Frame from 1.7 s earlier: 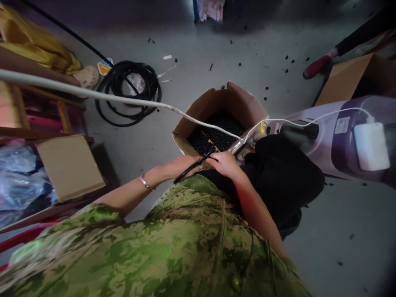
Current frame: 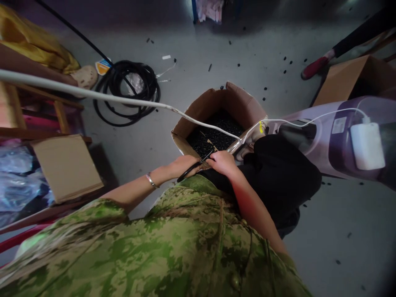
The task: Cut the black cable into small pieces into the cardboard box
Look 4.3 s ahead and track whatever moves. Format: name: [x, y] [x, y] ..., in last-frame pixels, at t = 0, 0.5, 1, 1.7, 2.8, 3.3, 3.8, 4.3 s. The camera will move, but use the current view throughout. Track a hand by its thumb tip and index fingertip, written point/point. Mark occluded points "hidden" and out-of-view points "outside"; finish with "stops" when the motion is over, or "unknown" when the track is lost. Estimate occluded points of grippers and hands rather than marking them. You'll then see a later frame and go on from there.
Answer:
short looped black cable: [195, 165] [197, 166] [195, 165] [195, 162] [195, 157] [195, 156] stops
right hand: [206, 159]/[211, 162] [209, 159]/[213, 161] [206, 160]/[210, 163] [206, 161]/[210, 164] [205, 162]/[210, 167] [202, 161]/[205, 162] [203, 161]/[206, 163] [220, 148]/[220, 153]

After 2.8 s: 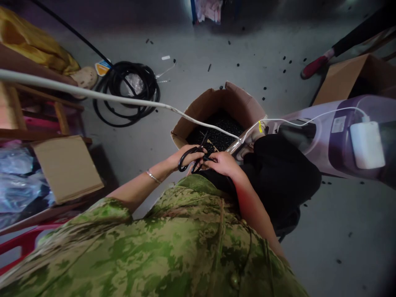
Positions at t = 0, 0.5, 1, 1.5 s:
right hand: [204, 162]/[210, 167] [201, 162]/[205, 162] [203, 162]/[206, 163] [219, 148]/[220, 153]

